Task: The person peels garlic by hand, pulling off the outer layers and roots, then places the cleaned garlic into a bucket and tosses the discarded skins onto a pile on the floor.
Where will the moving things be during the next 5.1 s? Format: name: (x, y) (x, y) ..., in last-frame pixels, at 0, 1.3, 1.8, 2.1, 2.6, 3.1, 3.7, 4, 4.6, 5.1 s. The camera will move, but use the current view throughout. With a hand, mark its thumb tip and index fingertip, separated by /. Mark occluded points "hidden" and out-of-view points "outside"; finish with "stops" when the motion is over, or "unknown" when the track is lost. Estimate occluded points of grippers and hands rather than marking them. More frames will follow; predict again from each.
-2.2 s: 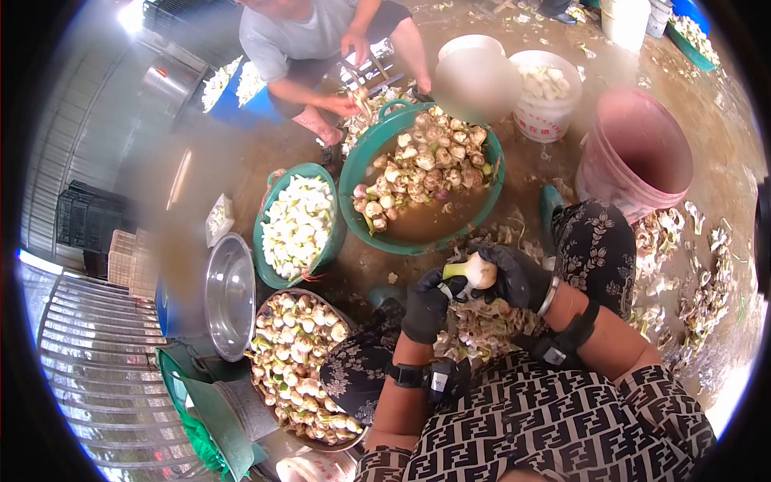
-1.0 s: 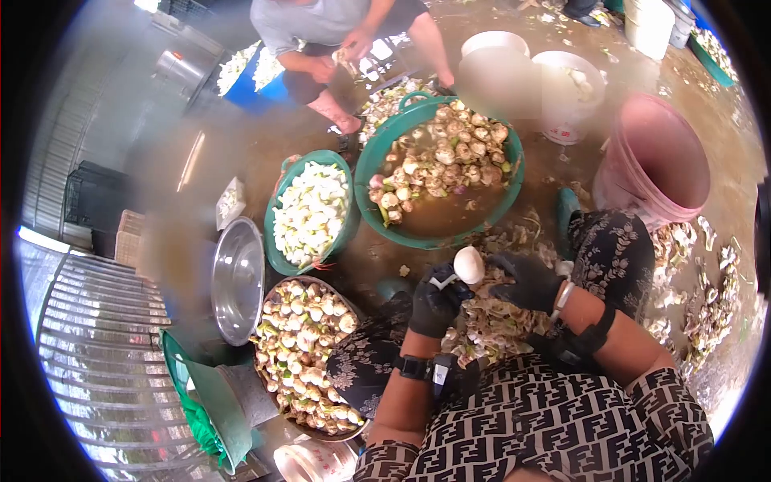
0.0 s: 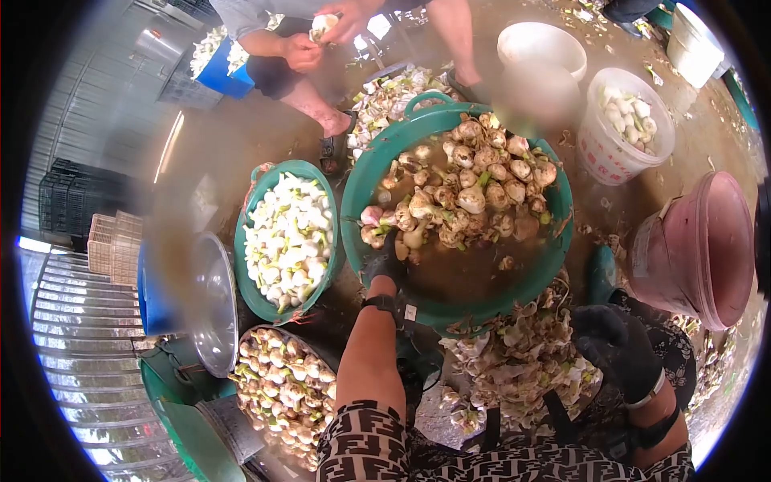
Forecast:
garlic bulb with long green stem: hidden (540, 448) (537, 450) (550, 435) (535, 462) (456, 387) (516, 447) (509, 429) hidden hidden
left hand: (405, 266)/(391, 231) (512, 453)/(519, 445) (507, 444)/(519, 436) (514, 451)/(515, 428) (515, 462)/(520, 450) (452, 412)/(441, 382) (515, 438)/(517, 429) (502, 428)/(498, 418) (448, 349)/(443, 329) (482, 293)/(474, 273)
right hand: (580, 347)/(580, 319) (533, 475)/(539, 444) (546, 448)/(529, 452) (562, 433)/(547, 430) (552, 461)/(529, 448) (546, 453)/(536, 451) (532, 447)/(534, 440) (534, 453)/(539, 442) (567, 417)/(568, 400) (587, 374)/(591, 352)

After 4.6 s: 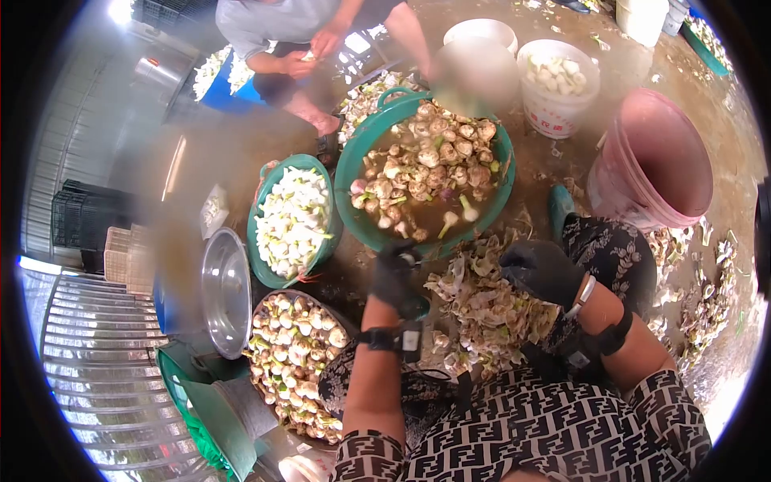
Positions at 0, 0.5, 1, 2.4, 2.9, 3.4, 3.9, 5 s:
garlic bulb with thin green stem: (449, 219) (449, 219) (477, 272) (486, 297) (449, 284) hidden hidden hidden
garlic bulb with thick green stem: (470, 213) (470, 213) (470, 213) (470, 213) (470, 213) (470, 213) (476, 208) (476, 287)
left hand: (413, 256)/(410, 242) (452, 235)/(445, 221) (463, 290)/(461, 281) (471, 325)/(469, 300) (441, 305)/(438, 292) (364, 280)/(359, 269) (472, 213)/(465, 209) (461, 314)/(460, 296)
right hand: (507, 277)/(507, 266) (515, 238)/(515, 223) (480, 300)/(478, 256) (500, 287)/(473, 305) (497, 341)/(496, 321) (508, 275)/(508, 269) (539, 194)/(540, 186) (476, 312)/(476, 264)

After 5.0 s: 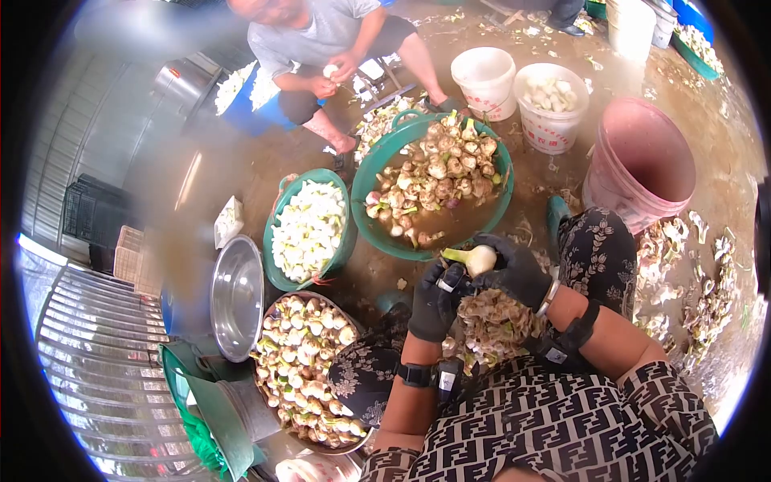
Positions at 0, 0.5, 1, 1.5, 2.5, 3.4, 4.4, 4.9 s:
garlic bulb with thick green stem: (478, 259) (490, 269) (498, 277) (454, 267) (429, 268) hidden hidden hidden
left hand: (466, 284)/(465, 267) (470, 290)/(472, 277) (470, 291)/(471, 276) (440, 276)/(439, 272) (427, 274)/(426, 269) (437, 236)/(434, 224) (466, 271)/(464, 261) (479, 280)/(473, 270)
right hand: (478, 278)/(478, 239) (488, 278)/(483, 254) (502, 264)/(474, 269) (484, 280)/(478, 270) (503, 273)/(510, 271) (501, 224)/(501, 218) (487, 270)/(479, 246) (487, 269)/(485, 244)

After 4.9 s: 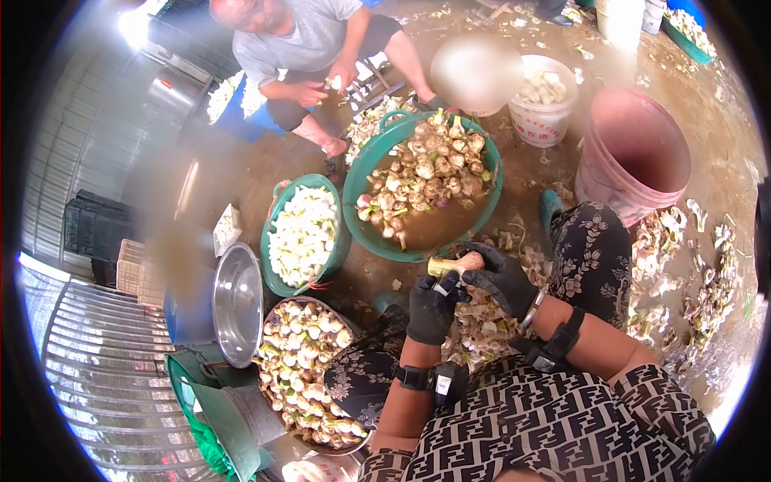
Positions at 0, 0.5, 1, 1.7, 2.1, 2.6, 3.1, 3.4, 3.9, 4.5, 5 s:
garlic bulb with pale stem: (467, 263) (477, 303) (481, 296) (462, 264) (459, 268) (444, 275) (483, 251) (584, 159) hidden hidden hidden
left hand: (462, 284)/(456, 273) (453, 293)/(458, 279) (447, 289)/(449, 277) (468, 286)/(463, 266) (465, 284)/(458, 270) (434, 285)/(438, 266) (463, 291)/(467, 278) (483, 302)/(478, 295) (456, 264)/(455, 245) (419, 253)/(419, 252) (418, 254)/(417, 249)
right hand: (469, 272)/(468, 246) (472, 284)/(464, 301) (480, 268)/(461, 289) (468, 270)/(459, 258) (476, 274)/(482, 270) (496, 269)/(494, 268) (484, 261)/(483, 233) (579, 144)/(577, 148) (522, 152)/(506, 152) (482, 182)/(483, 176) (479, 192)/(478, 185)

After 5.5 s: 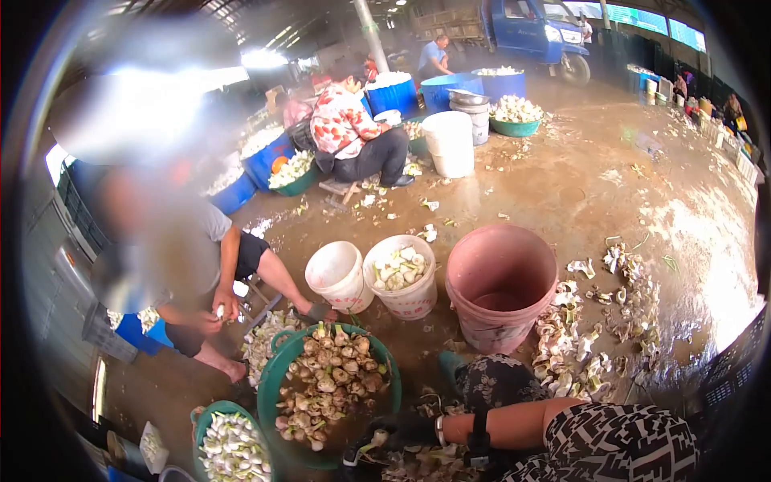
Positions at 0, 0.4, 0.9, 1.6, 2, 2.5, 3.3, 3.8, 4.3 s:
garlic bulb with green stem: (378, 439) (407, 454) (414, 454) (428, 462) (421, 469) (391, 467) (405, 462) (399, 459) (415, 388)
left hand: (386, 429)/(387, 420) (422, 424)/(420, 412) (432, 432)/(430, 421) (404, 472)/(398, 462) (410, 476)/(400, 461) (394, 478)/(390, 472) (408, 480)/(402, 472) (381, 474)/(386, 463) (395, 450)/(400, 440)
right hand: (382, 448)/(369, 435) (404, 463)/(393, 445) (416, 464)/(405, 441) (419, 451)/(407, 464) (408, 456)/(395, 463) (423, 458)/(425, 450) (418, 445)/(416, 444) (416, 459)/(401, 439) (414, 385)/(409, 389)

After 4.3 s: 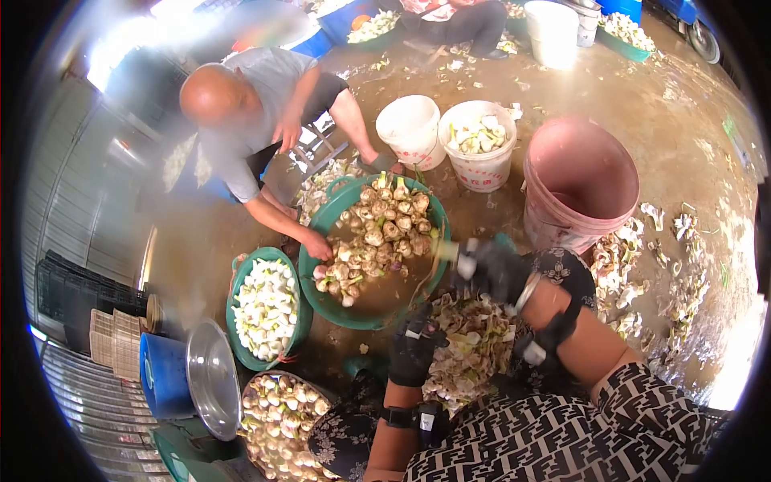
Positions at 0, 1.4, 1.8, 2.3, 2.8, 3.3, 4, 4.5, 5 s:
pinkish garlic bulb with long stem: hidden (392, 294) (419, 336) (432, 336) (432, 345) (437, 339) (449, 357) (434, 337) (432, 342)
left hand: (421, 325)/(430, 314) (399, 313)/(400, 303) (414, 353)/(407, 330) (425, 367)/(415, 343) (425, 363)/(426, 353) (407, 359)/(399, 347) (393, 355)/(391, 345) (423, 362)/(413, 342) (428, 352)/(432, 338)
right hand: (465, 256)/(458, 259) (393, 311)/(393, 287) (418, 354)/(409, 322) (434, 355)/(424, 338) (431, 364)/(421, 332) (440, 329)/(432, 338) (443, 337)/(437, 350) (442, 331)/(431, 325) (432, 345)/(423, 330)

